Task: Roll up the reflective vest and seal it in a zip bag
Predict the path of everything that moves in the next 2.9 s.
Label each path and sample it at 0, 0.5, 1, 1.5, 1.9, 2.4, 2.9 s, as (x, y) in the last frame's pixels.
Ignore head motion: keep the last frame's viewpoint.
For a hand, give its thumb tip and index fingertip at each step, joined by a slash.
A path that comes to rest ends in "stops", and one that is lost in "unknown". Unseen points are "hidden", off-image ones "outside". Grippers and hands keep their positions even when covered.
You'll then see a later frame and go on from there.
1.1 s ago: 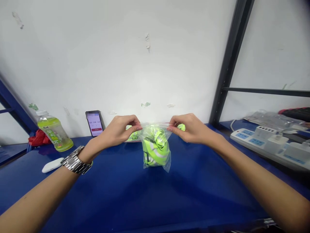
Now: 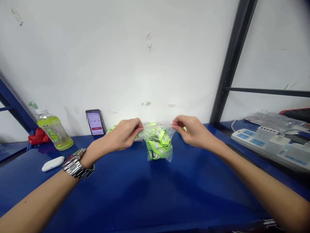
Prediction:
clear zip bag with rolled neon reflective vest: (158, 142) (158, 146) (160, 147) (159, 149) stops
left hand: (142, 129)/(140, 132) (150, 132)/(148, 135) (151, 132)/(150, 135) (146, 136)/(155, 137) (149, 138)/(158, 140) (143, 132)/(142, 137) (140, 135)/(144, 136)
right hand: (174, 127)/(176, 129) (172, 131)/(172, 132) (171, 131)/(172, 134) (167, 135)/(166, 138) (170, 135)/(169, 142) (173, 133)/(171, 136) (181, 140)/(179, 142)

